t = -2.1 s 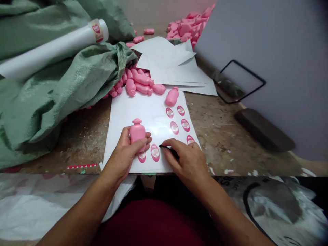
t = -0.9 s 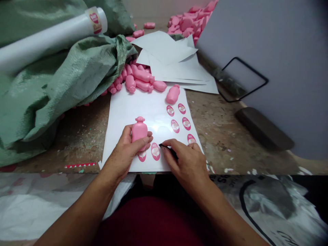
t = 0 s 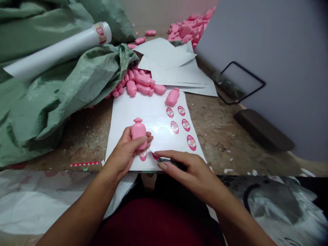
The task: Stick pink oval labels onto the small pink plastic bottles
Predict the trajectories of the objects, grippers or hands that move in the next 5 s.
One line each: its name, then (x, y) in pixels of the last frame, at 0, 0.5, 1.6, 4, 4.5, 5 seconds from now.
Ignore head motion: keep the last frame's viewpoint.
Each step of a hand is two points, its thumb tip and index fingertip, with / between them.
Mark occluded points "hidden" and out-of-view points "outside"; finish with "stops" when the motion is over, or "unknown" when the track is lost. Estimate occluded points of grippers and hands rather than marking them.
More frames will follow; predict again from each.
black pen-shaped tool: (173, 163) (186, 150) (177, 152) (177, 153) (174, 153) (171, 151)
small pink plastic bottle: (138, 134) (151, 150) (156, 158) hidden hidden hidden
pink oval label: (156, 156) (165, 160) (160, 161) hidden hidden hidden
left hand: (148, 136)/(141, 128) (159, 142)/(156, 135) (150, 136)/(162, 141) unknown
right hand: (161, 163)/(153, 156) (169, 152)/(175, 150) (164, 154)/(173, 148) (167, 152)/(167, 150) (166, 151)/(165, 149) (163, 150)/(163, 147)

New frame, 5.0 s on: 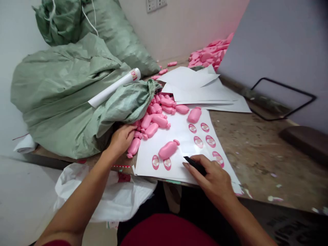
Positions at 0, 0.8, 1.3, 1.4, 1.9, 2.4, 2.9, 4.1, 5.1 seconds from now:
black pen-shaped tool: (195, 165) (184, 162) (189, 161) (188, 161) (186, 159) (184, 159) (190, 162) (196, 161) (191, 169)
small pink plastic bottle: hidden hidden (160, 152) (160, 152) (159, 152) (158, 151) (168, 162) (170, 163) (170, 165)
small pink plastic bottle: (169, 150) (162, 136) stops
pink oval label: (167, 163) (167, 163) (167, 163) (167, 163) (173, 161) (174, 161) (172, 167) (171, 165) (170, 168)
right hand: (187, 163)/(188, 161) (179, 158)/(175, 157) (182, 157)/(181, 158) (181, 157)/(181, 159) (179, 156)/(179, 157) (176, 156)/(184, 161) (176, 159)/(177, 166) (182, 157)/(183, 160) (182, 164)/(179, 165)

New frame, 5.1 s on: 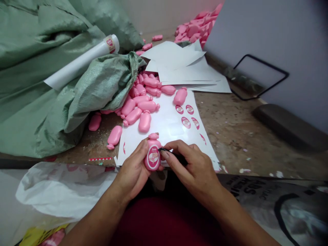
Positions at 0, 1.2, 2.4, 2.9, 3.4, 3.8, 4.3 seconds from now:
small pink plastic bottle: (153, 153) (154, 155) (157, 152) (158, 157) stops
pink oval label: (153, 157) (155, 158) (157, 161) (159, 162) stops
left hand: (148, 139)/(157, 137) (149, 141)/(158, 137) (156, 142)/(159, 138) (154, 142)/(160, 139) (154, 144)/(161, 141) (156, 143)/(160, 138) (158, 144)/(163, 141)
right hand: (166, 151)/(162, 152) (167, 152)/(164, 147) (160, 151)/(162, 153) (164, 154)/(164, 154) (164, 154)/(167, 157) (161, 158)/(166, 159) (163, 159)/(166, 159)

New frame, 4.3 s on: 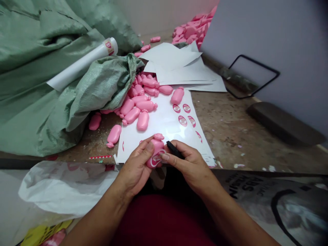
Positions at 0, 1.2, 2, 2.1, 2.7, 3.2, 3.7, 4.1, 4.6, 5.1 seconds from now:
left hand: (155, 140)/(160, 138) (152, 140)/(160, 137) (152, 142)/(160, 137) (152, 141)/(160, 136) (161, 143)/(161, 136) (160, 143)/(158, 137) (151, 141)/(159, 140) (148, 140)/(159, 137) stops
right hand: (160, 154)/(163, 154) (163, 150)/(167, 137) (163, 150)/(166, 136) (163, 149)/(166, 137) (164, 148)/(165, 135) (162, 149)/(161, 132) (162, 152)/(162, 134) (163, 152)/(163, 132) (162, 151)/(163, 132) (162, 149)/(162, 131)

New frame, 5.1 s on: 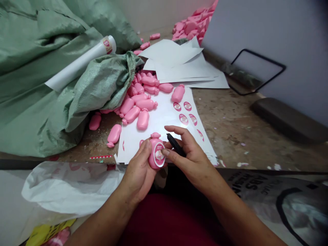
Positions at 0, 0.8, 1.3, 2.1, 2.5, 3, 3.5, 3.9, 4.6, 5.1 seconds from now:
black pen-shaped tool: (176, 145) (171, 146) (185, 157) (190, 152) (170, 141) (159, 145) (156, 143) (155, 143) (160, 141) (153, 143)
small pink plastic bottle: (156, 152) (153, 148) (148, 148) (108, 172) hidden hidden hidden hidden hidden hidden
small pink plastic bottle: (114, 135) (114, 135) (114, 135) (114, 135) (114, 134) (102, 125) (128, 136) stops
pink oval label: (159, 155) (157, 158) (150, 151) hidden hidden hidden hidden hidden hidden hidden
left hand: (149, 138)/(159, 136) (161, 142)/(158, 136) (154, 139)/(150, 137) (117, 176)/(119, 164) (103, 147)/(116, 136) (108, 131)/(107, 122) (129, 129)/(131, 127) stops
right hand: (162, 148)/(162, 130) (159, 148)/(160, 127) (170, 156)/(162, 137) (171, 155)/(168, 143) (167, 142)/(165, 142) (153, 143)/(150, 142) (150, 141)/(150, 142) (150, 141)/(150, 143) (147, 141)/(154, 144) (146, 141)/(152, 144)

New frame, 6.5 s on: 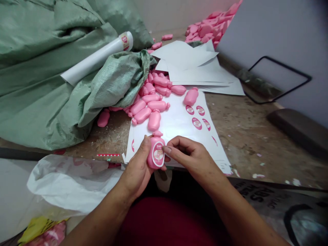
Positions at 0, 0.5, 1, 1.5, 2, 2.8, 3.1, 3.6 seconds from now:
black pen-shaped tool: (179, 148) (186, 145) (198, 140) (191, 151) (217, 133) (208, 132) stops
small pink plastic bottle: (156, 151) (158, 150) (115, 159) hidden hidden hidden hidden hidden
small pink plastic bottle: (154, 121) (154, 121) (154, 121) (155, 120) (186, 139) (191, 147) stops
pink oval label: (158, 154) (159, 151) (116, 163) hidden hidden hidden hidden hidden
white label backing sheet: (173, 125) (173, 125) (173, 125) (173, 125) (173, 125) (163, 131) stops
left hand: (149, 134)/(162, 140) (172, 164)/(164, 139) (125, 162)/(124, 149) (158, 125)/(155, 115) (175, 141)/(183, 132) (183, 149)/(195, 141) stops
right hand: (161, 148)/(166, 153) (170, 145)/(172, 141) (186, 137)/(189, 133) (181, 149)/(180, 147) (209, 131)/(204, 130) (203, 130)/(199, 131) stops

